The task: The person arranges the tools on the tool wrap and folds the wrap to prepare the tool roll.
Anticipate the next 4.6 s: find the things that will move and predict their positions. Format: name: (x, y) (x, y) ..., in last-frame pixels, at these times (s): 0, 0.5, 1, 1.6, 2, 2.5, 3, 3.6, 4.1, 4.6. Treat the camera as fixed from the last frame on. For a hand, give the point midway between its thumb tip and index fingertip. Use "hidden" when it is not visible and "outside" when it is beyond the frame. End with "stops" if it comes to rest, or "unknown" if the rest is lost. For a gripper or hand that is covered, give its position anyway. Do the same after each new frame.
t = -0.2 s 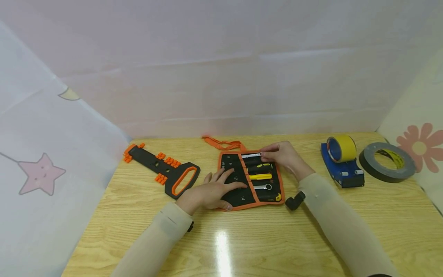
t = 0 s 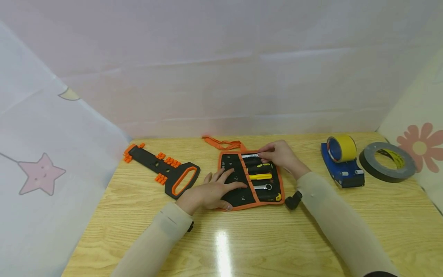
right hand: (253, 154) (246, 155) (245, 155) (256, 156) (266, 185) (269, 200) (268, 195) (268, 187) (264, 190) (262, 187)

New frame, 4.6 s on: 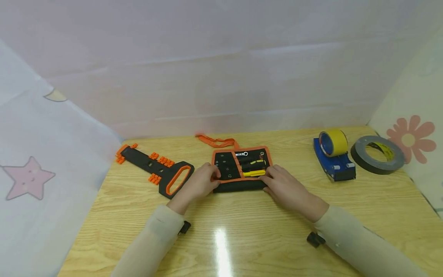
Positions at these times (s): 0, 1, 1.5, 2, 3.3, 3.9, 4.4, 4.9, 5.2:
black tool wrap with orange trim: (242, 170) (241, 168) (241, 167) (243, 165) (240, 164) (239, 164) (238, 163) stops
left hand: (215, 182) (217, 185) (217, 182) (216, 174) (214, 162) (216, 160) (217, 163) (216, 162) (217, 159)
right hand: (257, 184) (257, 179) (256, 175) (257, 170) (257, 163) (255, 159) (254, 158) stops

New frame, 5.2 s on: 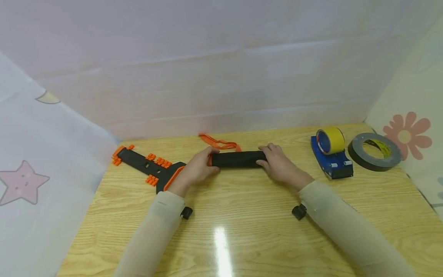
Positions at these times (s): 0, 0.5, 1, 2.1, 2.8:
left hand: (215, 159) (217, 157) (220, 150) (220, 150) unknown

